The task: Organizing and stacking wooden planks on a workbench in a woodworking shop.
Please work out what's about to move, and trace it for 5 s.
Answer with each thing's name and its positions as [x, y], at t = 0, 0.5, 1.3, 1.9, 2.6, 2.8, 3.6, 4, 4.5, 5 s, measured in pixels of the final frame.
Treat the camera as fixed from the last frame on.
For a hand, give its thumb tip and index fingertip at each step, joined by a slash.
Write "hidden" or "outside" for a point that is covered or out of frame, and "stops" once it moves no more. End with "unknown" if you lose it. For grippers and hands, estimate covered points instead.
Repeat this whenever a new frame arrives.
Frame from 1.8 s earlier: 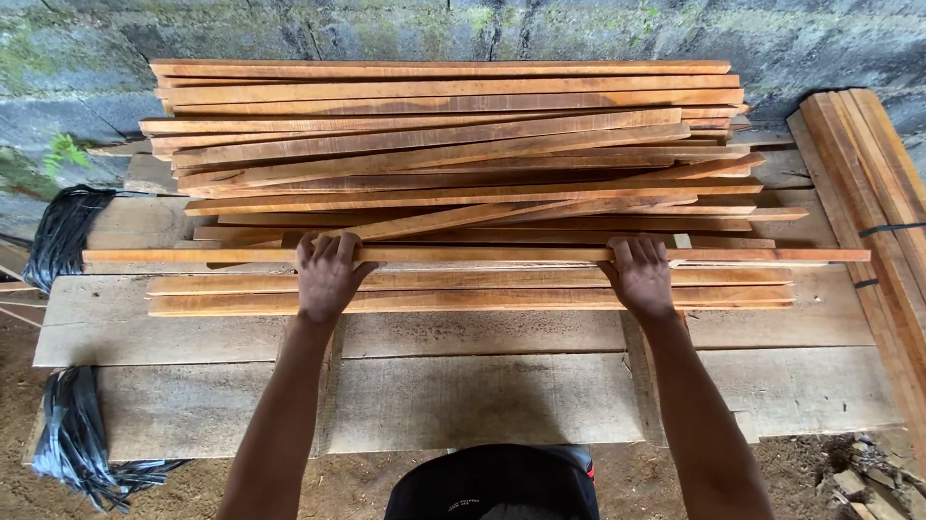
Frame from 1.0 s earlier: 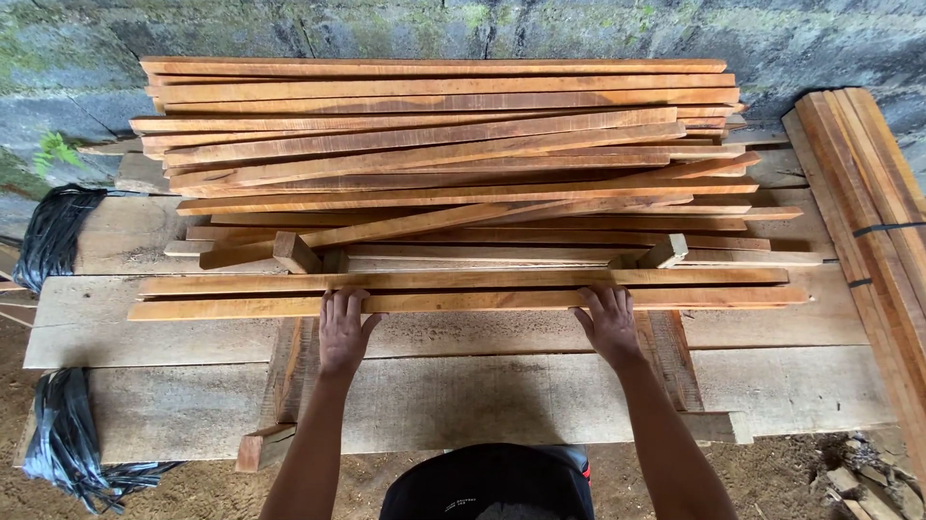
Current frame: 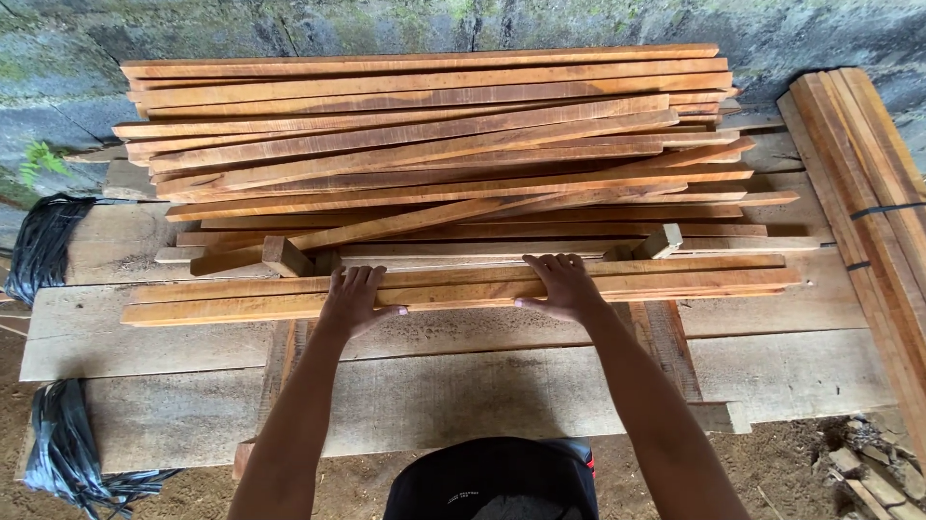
left hand: [401, 311]/[382, 269] [397, 313]/[386, 274] [396, 310]/[384, 278] [394, 314]/[373, 279] [464, 311]/[440, 276] [464, 309]/[442, 273] [404, 307]/[384, 279] [388, 270]/[375, 281] [385, 264]/[376, 279] [382, 260]/[376, 259]
right hand: [519, 304]/[525, 258] [532, 303]/[549, 276] [544, 301]/[553, 276] [542, 302]/[555, 265] [487, 310]/[496, 275] [490, 308]/[495, 270] [544, 307]/[552, 268] [540, 268]/[556, 275] [540, 255]/[565, 282] [549, 256]/[570, 262]

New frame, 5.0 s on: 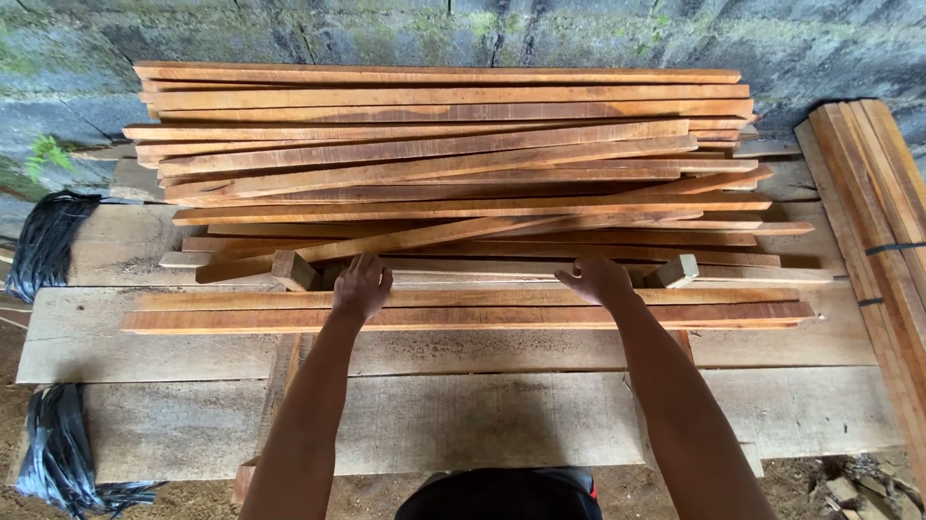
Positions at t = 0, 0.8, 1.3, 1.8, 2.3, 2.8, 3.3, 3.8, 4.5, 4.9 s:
brown saw-marked wooden plank: [427, 147] [427, 147] [425, 144] [435, 161] [443, 173] [467, 201] [452, 257] [453, 291] [467, 335] [464, 338]
left hand: [385, 273]/[380, 271] [357, 192]/[348, 166] [358, 164]/[340, 135] [364, 180]/[348, 166] [360, 194]/[347, 160] [348, 207]/[340, 195] [373, 270]/[342, 250] [390, 307]/[360, 275] [387, 349]/[376, 331] [392, 355]/[379, 333]
right hand: [558, 275]/[579, 281] [551, 177]/[552, 147] [537, 148]/[549, 108] [534, 153]/[546, 134] [560, 180]/[561, 142] [620, 201]/[611, 183] [598, 267]/[608, 242] [597, 304]/[611, 283] [589, 339]/[604, 322] [572, 344]/[581, 324]

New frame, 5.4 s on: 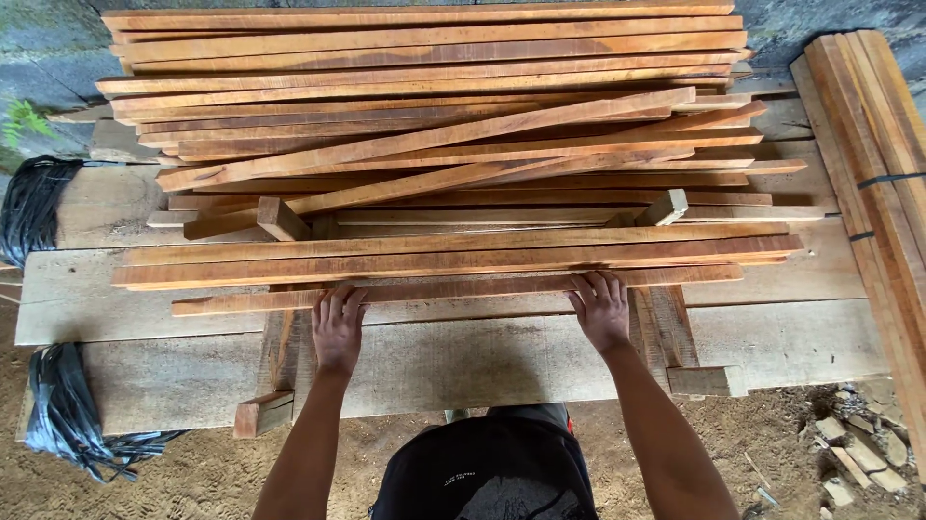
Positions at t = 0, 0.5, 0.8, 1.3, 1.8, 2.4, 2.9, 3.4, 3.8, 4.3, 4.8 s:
orange wooden plank with dark knot: [430, 139] [430, 139] [430, 139] [430, 139] [430, 139] [430, 139] [430, 139] [430, 139] [430, 139] [430, 139] [448, 144]
left hand: [369, 304]/[365, 289] [380, 301]/[372, 285] [396, 302]/[395, 287] [428, 297]/[435, 240] [439, 297]/[433, 241] [441, 268]/[424, 244] [436, 262]/[422, 245] [433, 251]/[419, 250] [417, 223]/[402, 237] [375, 173]/[370, 165] [365, 174]/[357, 154]
right hand: [563, 291]/[569, 274] [556, 291]/[566, 274] [551, 294]/[566, 275] [540, 297]/[533, 237] [520, 290]/[528, 234] [519, 274]/[529, 237] [513, 270]/[531, 238] [518, 246]/[536, 242] [544, 219]/[551, 225] [557, 149]/[558, 142] [546, 138]/[547, 106]

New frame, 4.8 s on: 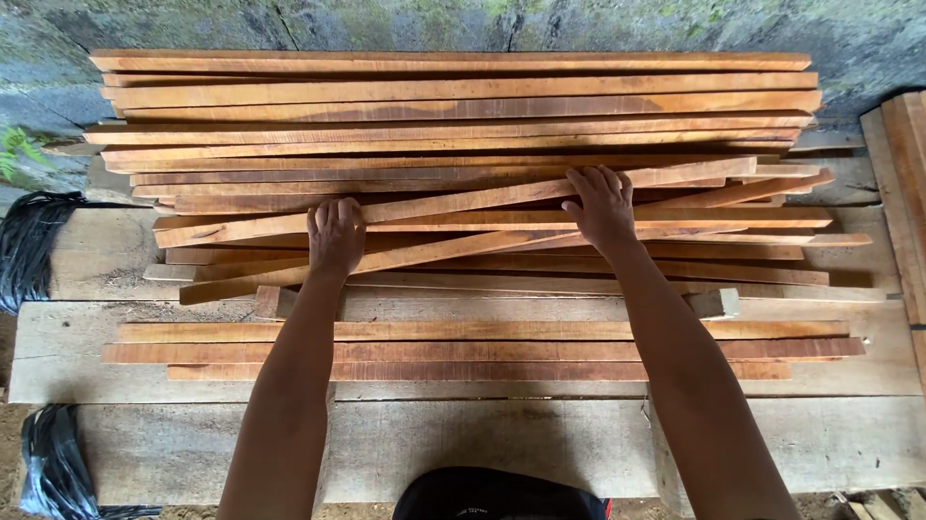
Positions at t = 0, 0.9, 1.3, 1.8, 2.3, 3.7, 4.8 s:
orange wooden plank with dark knot: [456, 202] [468, 235] [470, 266] [476, 319] [477, 351] [470, 379] [470, 378]
left hand: [363, 230]/[354, 209] [345, 232]/[338, 229] [353, 279]/[331, 256] [355, 316]/[337, 306] [368, 371]/[343, 341] [383, 393]/[369, 371] [437, 398]/[425, 325]
right hand: [565, 205]/[569, 170] [627, 228]/[629, 225] [648, 274]/[650, 257] [643, 322]/[653, 306] [619, 368]/[640, 341] [582, 393]/[596, 374] [521, 391]/[526, 326]

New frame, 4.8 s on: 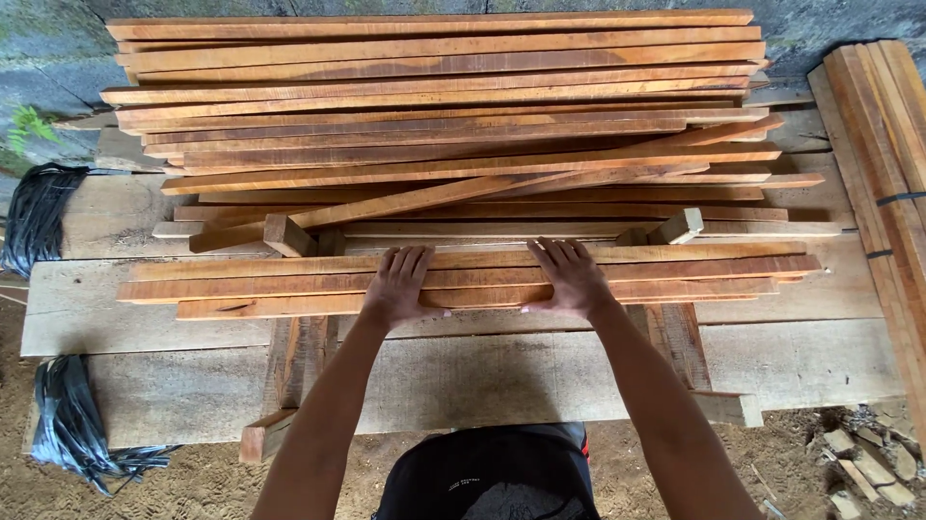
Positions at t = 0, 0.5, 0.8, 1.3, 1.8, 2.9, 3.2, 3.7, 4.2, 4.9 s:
left hand: [447, 317]/[433, 247] [448, 298]/[434, 250] [452, 298]/[431, 251] [448, 277]/[425, 250] [448, 272]/[422, 253] [438, 250]/[413, 261] [415, 231]/[402, 232] [403, 222]/[395, 207] [399, 218]/[393, 210] [397, 153]/[386, 121]
right hand: [524, 306]/[526, 241] [524, 298]/[530, 246] [524, 292]/[533, 247] [522, 292]/[535, 250] [521, 294]/[546, 252] [515, 252]/[541, 262] [528, 241]/[539, 247] [534, 230]/[542, 241] [536, 209]/[539, 207] [551, 148]/[565, 113]

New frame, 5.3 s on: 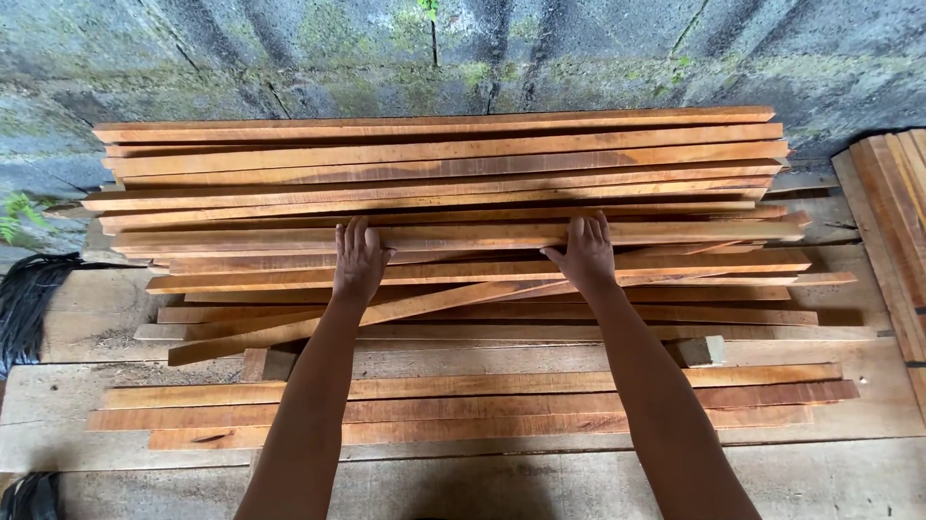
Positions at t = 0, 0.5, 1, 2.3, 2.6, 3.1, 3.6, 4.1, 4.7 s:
long tan wooden plank: [460, 235] [457, 248] [457, 264] [469, 424] [464, 423] [462, 416] [453, 412] [457, 408] [461, 411]
left hand: [392, 253]/[371, 235] [377, 266]/[372, 237] [369, 284]/[362, 265] [381, 459]/[365, 432] [385, 454]/[373, 425] [373, 442]/[352, 400] [439, 444]/[421, 374] [446, 441]/[458, 375] [359, 443]/[355, 373]
right hand: [548, 255]/[571, 233] [562, 260]/[565, 227] [579, 271]/[580, 255] [599, 444]/[615, 422] [593, 443]/[607, 422] [595, 438]/[620, 405] [512, 446]/[524, 375] [504, 452]/[487, 377] [565, 451]/[553, 380]

